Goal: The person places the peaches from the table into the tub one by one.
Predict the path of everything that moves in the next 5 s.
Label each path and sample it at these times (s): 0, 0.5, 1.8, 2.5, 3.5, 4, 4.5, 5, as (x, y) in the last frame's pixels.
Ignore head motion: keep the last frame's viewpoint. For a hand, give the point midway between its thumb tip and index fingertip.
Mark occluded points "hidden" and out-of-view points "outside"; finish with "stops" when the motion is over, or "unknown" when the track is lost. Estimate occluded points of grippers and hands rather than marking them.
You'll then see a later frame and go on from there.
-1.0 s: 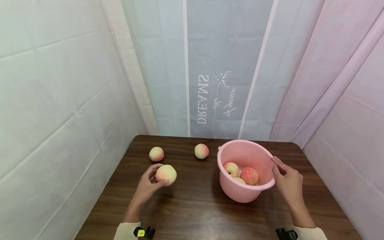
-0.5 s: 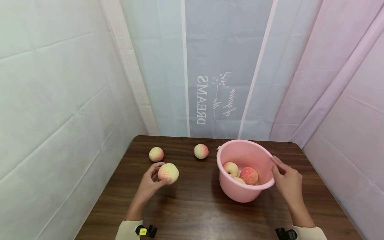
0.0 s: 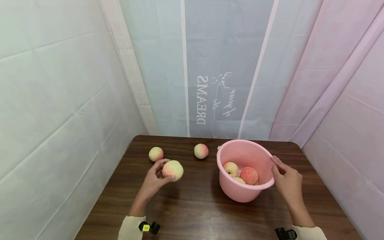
yellow-pink peach: (173, 171) (176, 168) (179, 160) (187, 165) (191, 156) (195, 155) (198, 154) (201, 154)
left hand: (174, 170) (177, 168) (181, 160) (189, 164) (194, 155) (197, 155) (200, 153) (203, 153)

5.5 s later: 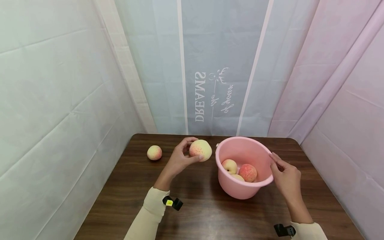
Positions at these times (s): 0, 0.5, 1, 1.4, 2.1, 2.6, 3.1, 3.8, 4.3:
yellow-pink peach: (200, 151) (203, 150) (205, 150) (206, 150) (212, 151) (215, 151) (218, 151) (222, 152) (225, 152)
left hand: (203, 149) (206, 149) (207, 148) (210, 149) (215, 149) (218, 149) (221, 150) (226, 150) (230, 151)

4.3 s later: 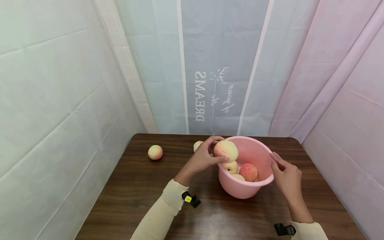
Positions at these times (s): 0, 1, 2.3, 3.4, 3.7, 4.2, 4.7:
yellow-pink peach: (226, 151) (235, 152) (238, 155) (254, 177) stops
left hand: (230, 150) (241, 147) (243, 152) (243, 156) (240, 152) (236, 147) (231, 146)

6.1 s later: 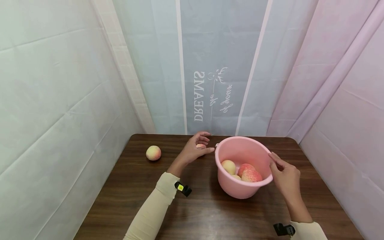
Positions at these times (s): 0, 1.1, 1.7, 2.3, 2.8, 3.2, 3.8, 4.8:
left hand: (215, 142) (211, 141) (208, 143) (205, 144) (204, 144) (204, 143) (204, 143) (202, 147)

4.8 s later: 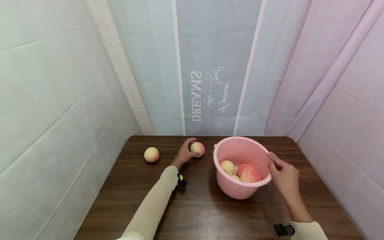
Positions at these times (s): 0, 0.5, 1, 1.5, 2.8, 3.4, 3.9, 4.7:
yellow-pink peach: (197, 149) (197, 149) (197, 149) (198, 149) (199, 144) (200, 141) (201, 140) (203, 137)
left hand: (200, 147) (201, 148) (201, 148) (201, 148) (202, 143) (204, 140) (205, 139) (207, 136)

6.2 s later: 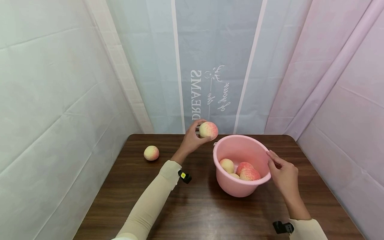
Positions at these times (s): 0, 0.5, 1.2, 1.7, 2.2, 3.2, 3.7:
yellow-pink peach: (209, 131) (212, 130) (216, 131) (221, 133) (228, 136) (233, 143) (235, 146)
left hand: (212, 129) (215, 129) (221, 129) (225, 131) (233, 135) (239, 142) (240, 145)

